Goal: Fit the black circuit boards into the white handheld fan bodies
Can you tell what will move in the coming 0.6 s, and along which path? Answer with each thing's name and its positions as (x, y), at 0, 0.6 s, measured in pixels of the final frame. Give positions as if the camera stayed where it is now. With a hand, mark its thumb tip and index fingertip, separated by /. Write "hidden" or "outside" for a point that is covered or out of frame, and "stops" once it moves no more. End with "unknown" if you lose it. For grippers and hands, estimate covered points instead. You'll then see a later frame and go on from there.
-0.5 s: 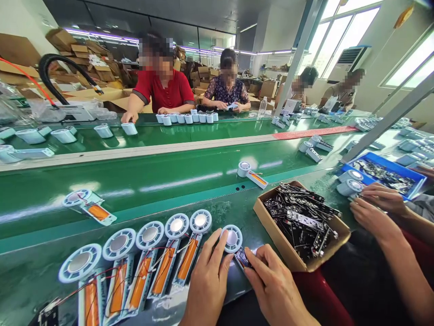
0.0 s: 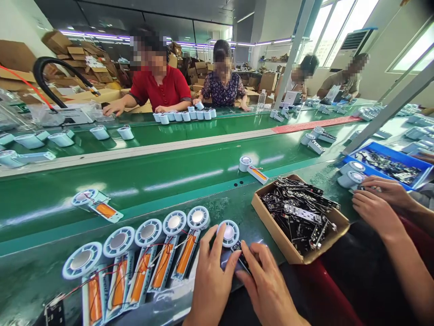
right hand: (249, 267)/(243, 245) (256, 277)/(247, 263)

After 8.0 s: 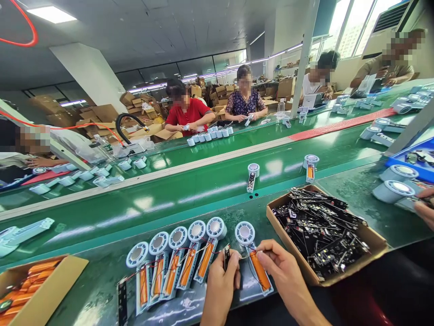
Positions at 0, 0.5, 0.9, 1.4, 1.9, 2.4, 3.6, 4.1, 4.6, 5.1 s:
black circuit board: (227, 259) (226, 277) (231, 257) (229, 255) (230, 259) (235, 266) (229, 263) (239, 268) (241, 266) (243, 267)
left hand: (238, 250)/(239, 264) (241, 267)/(241, 270) (245, 253)/(241, 264) (244, 250)/(240, 264) (241, 253)/(240, 253) (243, 261)/(246, 256) (243, 254)/(241, 253) (248, 260)/(249, 259) (249, 259)/(251, 256) (249, 264)/(253, 263)
right hand: (259, 254)/(257, 255) (249, 262)/(244, 249) (249, 262)/(242, 242) (252, 259)/(245, 256) (254, 258)/(243, 259) (253, 257)/(246, 263) (251, 259)/(247, 267) (249, 258)/(247, 266) (252, 257)/(252, 272) (251, 257)/(248, 270)

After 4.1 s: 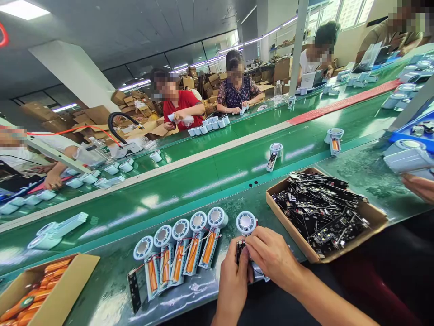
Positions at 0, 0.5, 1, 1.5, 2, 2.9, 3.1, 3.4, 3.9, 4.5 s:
left hand: (249, 245)/(250, 244) (249, 244)/(251, 241) (250, 248)/(254, 247) (243, 246)/(247, 240) (238, 247)/(236, 235) (240, 248)/(241, 238) (239, 252)/(240, 237) (240, 252)/(244, 236) (241, 249)/(242, 235) (243, 249)/(243, 234)
right hand: (249, 243)/(248, 250) (252, 242)/(253, 255) (251, 242)/(249, 254) (257, 236)/(252, 234) (247, 240)/(243, 245) (246, 242)/(246, 250) (246, 242)/(248, 255) (248, 241)/(250, 252) (248, 238)/(248, 247) (249, 241)/(247, 250)

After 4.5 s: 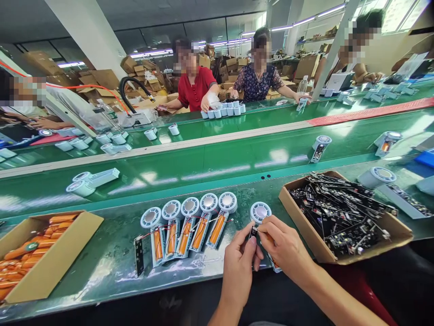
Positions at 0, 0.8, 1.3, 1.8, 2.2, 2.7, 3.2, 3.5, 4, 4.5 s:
left hand: (256, 236)/(254, 223) (255, 238)/(258, 226) (256, 240)/(260, 224) (256, 241)/(260, 224) (253, 240)/(258, 224) (254, 242)/(258, 226) (255, 247)/(261, 225) (255, 243)/(258, 228) (254, 239)/(253, 225) unknown
right hand: (263, 229)/(259, 238) (266, 235)/(259, 244) (265, 236)/(259, 243) (265, 238)/(260, 242) (264, 238)/(258, 240) (264, 236)/(262, 241) (262, 237)/(262, 247) (267, 236)/(263, 242) (270, 248)/(258, 243) (264, 237)/(260, 241)

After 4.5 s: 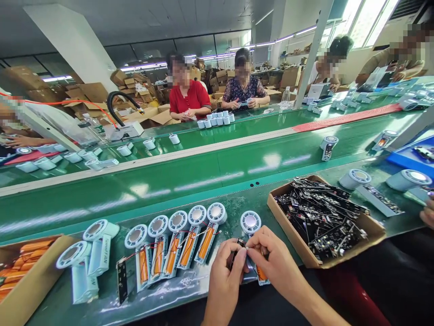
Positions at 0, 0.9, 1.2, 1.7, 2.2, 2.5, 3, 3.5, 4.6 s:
black circuit board: (238, 250) (237, 247) (238, 253) (238, 255) (239, 247) (250, 234) (279, 232) (278, 236) (265, 245)
right hand: (252, 248)/(248, 252) (251, 245)/(248, 251) (253, 242)/(248, 251) (252, 242)/(246, 249) (256, 241)/(247, 240) (257, 235)/(240, 227) (268, 234)/(276, 231) (276, 239)/(278, 240) (262, 248)/(258, 240)

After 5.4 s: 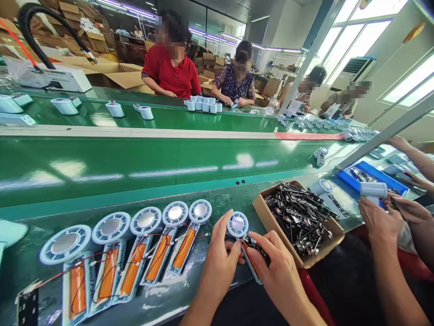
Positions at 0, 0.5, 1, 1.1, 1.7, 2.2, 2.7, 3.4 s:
white handheld fan body: (242, 237) (242, 236) (247, 235) (248, 236) (248, 244) (248, 258) (247, 264) (252, 265)
black circuit board: (256, 248) (254, 251) (256, 254) (256, 254) (254, 263) (254, 283) (252, 289) (254, 295)
left hand: (239, 241)/(233, 213) (241, 239)/(233, 213) (244, 239)/(232, 213) (244, 239)/(231, 213) (244, 247)/(232, 216) (241, 261)/(234, 225) (237, 266)/(231, 228) (241, 268)/(236, 231)
right hand: (252, 248)/(248, 237) (250, 247)/(246, 238) (268, 272)/(259, 257) (266, 270)/(256, 256) (254, 259)/(245, 250) (247, 273)/(243, 272) (246, 283)/(237, 275) (246, 287)/(235, 278)

